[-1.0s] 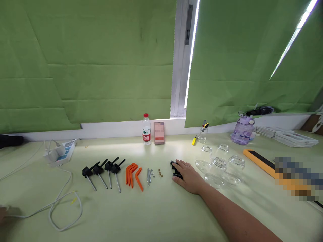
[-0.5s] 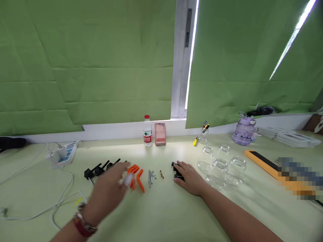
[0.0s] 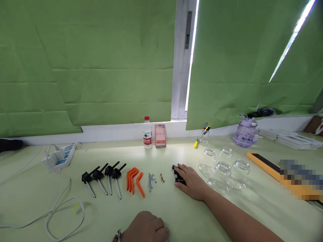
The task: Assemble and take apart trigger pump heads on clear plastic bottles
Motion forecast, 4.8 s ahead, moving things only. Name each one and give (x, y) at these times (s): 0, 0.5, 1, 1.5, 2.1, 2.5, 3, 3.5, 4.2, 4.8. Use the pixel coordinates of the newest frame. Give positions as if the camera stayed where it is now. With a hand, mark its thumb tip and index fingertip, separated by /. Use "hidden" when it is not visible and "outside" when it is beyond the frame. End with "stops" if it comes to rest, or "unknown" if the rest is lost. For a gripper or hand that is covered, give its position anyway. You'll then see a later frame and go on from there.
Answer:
black pump head with tube: (117, 175) (117, 175) (117, 175) (118, 174) (127, 176) (140, 193) (139, 183) (142, 196) (143, 198) (144, 198)

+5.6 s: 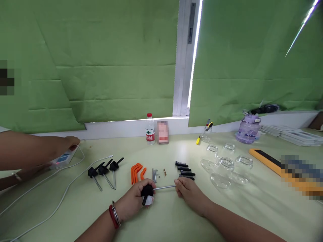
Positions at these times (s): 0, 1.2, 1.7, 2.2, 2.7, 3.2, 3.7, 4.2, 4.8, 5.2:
black pump head with tube: (148, 191) (148, 191) (148, 188) (151, 197) stops
left hand: (155, 200)/(156, 191) (146, 208)/(155, 186) (148, 193)/(154, 184) (149, 220)/(160, 196) (154, 193)/(157, 195) (153, 201)/(157, 199) (153, 201)/(157, 199) (152, 200)/(157, 199) (153, 198)/(157, 198) (155, 198)/(157, 200)
right hand: (174, 179)/(179, 193) (173, 182)/(178, 190) (173, 183)/(178, 191) (175, 179)/(179, 194) (175, 182)/(177, 189) (175, 182)/(177, 188) (177, 178)/(177, 192) (175, 181)/(177, 194) (174, 184)/(178, 190) (175, 186)/(178, 191)

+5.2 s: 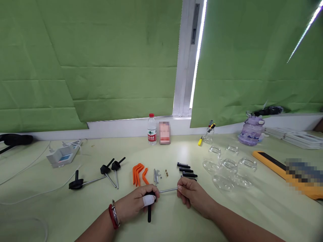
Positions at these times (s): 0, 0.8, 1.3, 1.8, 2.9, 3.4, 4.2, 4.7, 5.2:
black pump head with tube: (152, 196) (153, 196) (134, 172) (128, 178) (122, 178) stops
black pump head with tube: (105, 171) (105, 171) (105, 171) (105, 171) (105, 171) (104, 167) (106, 164) (143, 159) (174, 187)
left hand: (157, 199)/(159, 201) (157, 199)/(159, 201) (139, 174)/(139, 167) (127, 176)/(128, 174) (114, 173)/(117, 174) (111, 174)/(113, 175) (104, 172)/(107, 167) (135, 177)/(144, 172) (171, 216)/(177, 208)
right hand: (177, 187)/(180, 193) (176, 189)/(179, 194) (175, 185)/(175, 190) (175, 188)/(176, 193) (175, 189)/(176, 195) (175, 189)/(176, 195) (174, 190)/(176, 195) (175, 190)/(173, 179) (177, 199)/(173, 172)

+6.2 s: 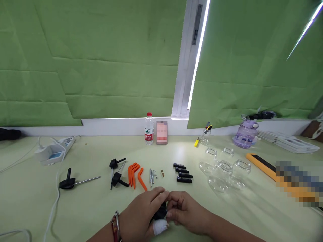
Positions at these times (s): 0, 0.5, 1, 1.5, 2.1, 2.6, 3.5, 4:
black pump head with tube: (160, 211) (150, 200) (148, 199) (145, 193) (145, 191) stops
left hand: (166, 226)/(171, 195) (156, 210)/(155, 200) (155, 207)/(155, 199) (151, 198)/(151, 194) (151, 195)/(151, 192) stops
right hand: (166, 216)/(165, 212) (171, 180)/(169, 182) (163, 174)/(164, 176) (174, 188)/(173, 187) (174, 185)/(175, 188) (174, 184)/(176, 188) (172, 181)/(177, 193) (174, 182)/(176, 189)

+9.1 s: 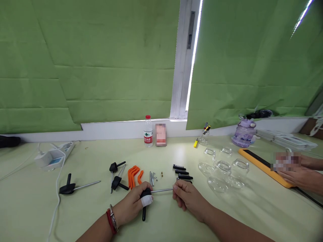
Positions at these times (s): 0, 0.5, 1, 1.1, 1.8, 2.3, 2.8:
black pump head with tube: (146, 193) (146, 194) (147, 194) (147, 194) (147, 194) (99, 168) (104, 174)
left hand: (152, 197)/(153, 195) (152, 197)/(152, 195) (152, 198)/(153, 197) (152, 198)/(153, 197) (152, 197)/(153, 195) (105, 164)/(100, 166) (109, 175)/(105, 173)

